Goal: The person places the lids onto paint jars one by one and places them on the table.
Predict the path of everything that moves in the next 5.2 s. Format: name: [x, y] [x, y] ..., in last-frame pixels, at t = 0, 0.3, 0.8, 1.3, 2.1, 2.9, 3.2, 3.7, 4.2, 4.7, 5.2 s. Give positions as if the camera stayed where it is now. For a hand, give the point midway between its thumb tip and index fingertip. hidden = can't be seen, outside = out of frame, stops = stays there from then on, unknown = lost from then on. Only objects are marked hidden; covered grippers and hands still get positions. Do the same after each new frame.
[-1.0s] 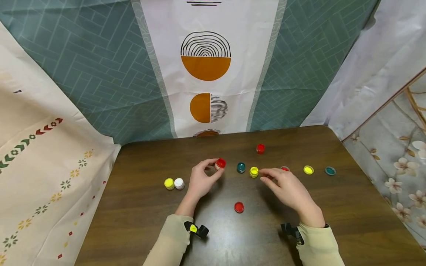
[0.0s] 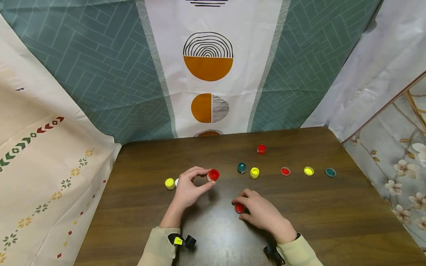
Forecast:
red paint jar: [213, 176] [212, 175] [217, 177] [222, 180] [223, 185] stops
red jar lid: [240, 208] [240, 206] [247, 173] [236, 176] [228, 183] [228, 185] [229, 185] [228, 185] stops
left hand: [211, 178] [211, 178] [216, 180] [220, 183] [223, 186] [223, 188] [225, 189] [223, 188] stops
right hand: [234, 211] [235, 208] [242, 175] [230, 178] [226, 184] [226, 187] [228, 190] [227, 185] [225, 187] [226, 180] [224, 184]

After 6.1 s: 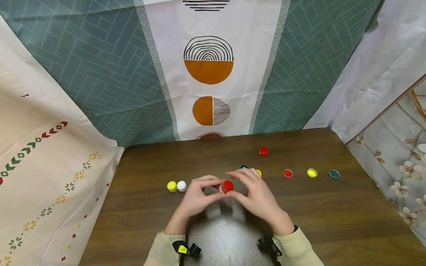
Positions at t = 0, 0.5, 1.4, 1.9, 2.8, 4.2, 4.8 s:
red paint jar: [224, 188] [224, 189] [224, 190] [223, 189] [205, 177] [192, 185] [192, 186]
red jar lid: [228, 185] [228, 186] [227, 187] [227, 187] [204, 173] [192, 182] [192, 183]
left hand: [224, 190] [224, 191] [223, 191] [224, 191] [204, 176] [192, 185] [193, 183]
right hand: [224, 187] [224, 190] [224, 188] [224, 188] [236, 175] [236, 180] [238, 179]

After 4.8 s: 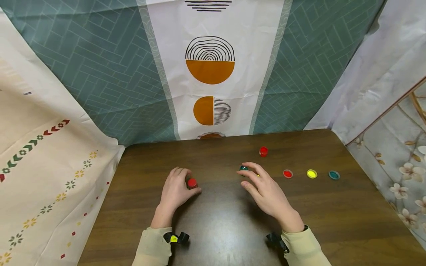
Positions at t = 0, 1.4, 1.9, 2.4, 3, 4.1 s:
dark green paint jar: [244, 169] [244, 170] [235, 169] [235, 171] [235, 172] [233, 175]
dark green jar lid: [334, 175] [334, 175] [334, 175] [334, 175] [334, 175] [290, 161]
left hand: [194, 183] [243, 171] [236, 169] [233, 169] [235, 173] [231, 176]
right hand: [238, 178] [304, 165] [336, 170] [330, 172] [330, 174] [286, 159]

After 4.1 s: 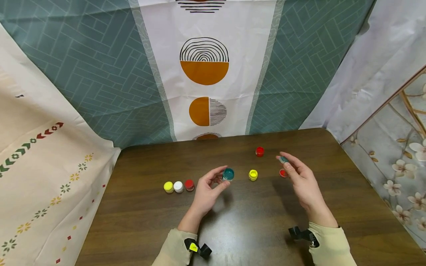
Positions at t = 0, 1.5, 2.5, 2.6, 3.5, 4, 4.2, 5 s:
dark green paint jar: [228, 175] [231, 183] stops
dark green jar lid: [283, 160] [236, 181] stops
left hand: [227, 176] [231, 184] stops
right hand: [281, 158] [235, 181] [236, 176] [235, 180] [238, 178] [236, 186] stops

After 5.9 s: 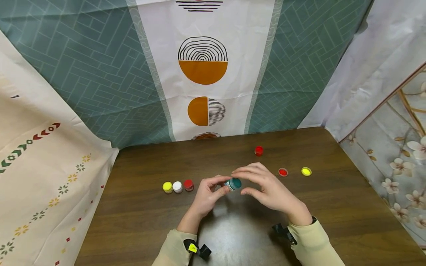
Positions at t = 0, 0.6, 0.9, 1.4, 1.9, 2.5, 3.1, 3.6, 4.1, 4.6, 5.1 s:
dark green paint jar: [231, 185] [232, 187] [233, 187] [222, 185] [199, 182] [198, 184] stops
dark green jar lid: [236, 183] [237, 185] [237, 185] [223, 182] [199, 179] [198, 181] stops
yellow paint jar: [251, 175] [251, 175] [251, 175] [251, 175] [251, 175] [251, 175] [251, 175] [251, 175] [251, 175] [253, 174] [238, 173]
left hand: [231, 185] [233, 189] [233, 189] [223, 185] [201, 182] [199, 185] [200, 184] [234, 173] [251, 174] [252, 174] [238, 173]
right hand: [235, 186] [235, 188] [234, 187] [238, 181] [252, 184] [252, 185] [256, 183] [301, 159] [308, 161] [309, 162] [306, 166]

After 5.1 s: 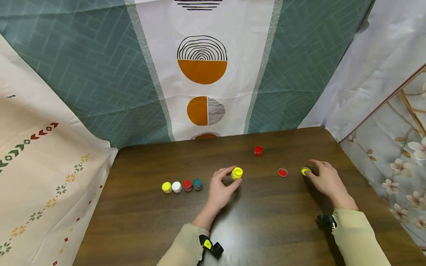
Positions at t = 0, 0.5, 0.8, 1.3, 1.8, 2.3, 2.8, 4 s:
yellow paint jar: [237, 174] [220, 176] [217, 174] [217, 175] [223, 179] [224, 180] [224, 181] [226, 185]
yellow jar lid: [306, 171] [306, 171] [306, 171] [309, 165] [256, 168] [237, 173] [230, 177] [232, 183]
left hand: [238, 173] [219, 177] [216, 176] [216, 176] [221, 181] [221, 181] [222, 182] [225, 186]
right hand: [306, 166] [303, 170] [303, 171] [305, 163] [253, 167] [233, 173] [228, 177] [229, 187]

